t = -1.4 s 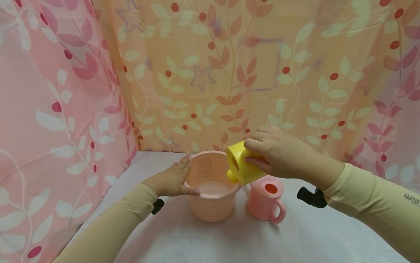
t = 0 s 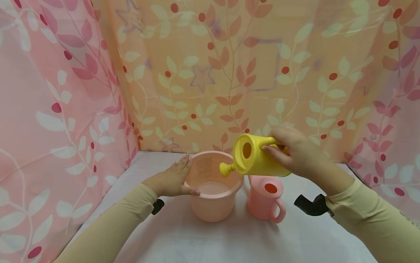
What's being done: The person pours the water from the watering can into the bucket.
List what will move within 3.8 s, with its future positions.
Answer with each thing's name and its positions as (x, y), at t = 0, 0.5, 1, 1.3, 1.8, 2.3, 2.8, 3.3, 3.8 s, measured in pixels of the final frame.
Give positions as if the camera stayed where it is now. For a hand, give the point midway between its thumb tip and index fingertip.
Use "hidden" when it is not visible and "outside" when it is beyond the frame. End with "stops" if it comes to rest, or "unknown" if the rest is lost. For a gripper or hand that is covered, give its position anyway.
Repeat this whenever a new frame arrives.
yellow watering can: (261, 156) (269, 158) (276, 158) (283, 160) (300, 163) (314, 175) (317, 186) (315, 197) (315, 197)
right hand: (267, 150) (277, 146) (289, 147) (302, 149) (325, 157) (342, 170) (343, 186) (337, 195) (340, 199)

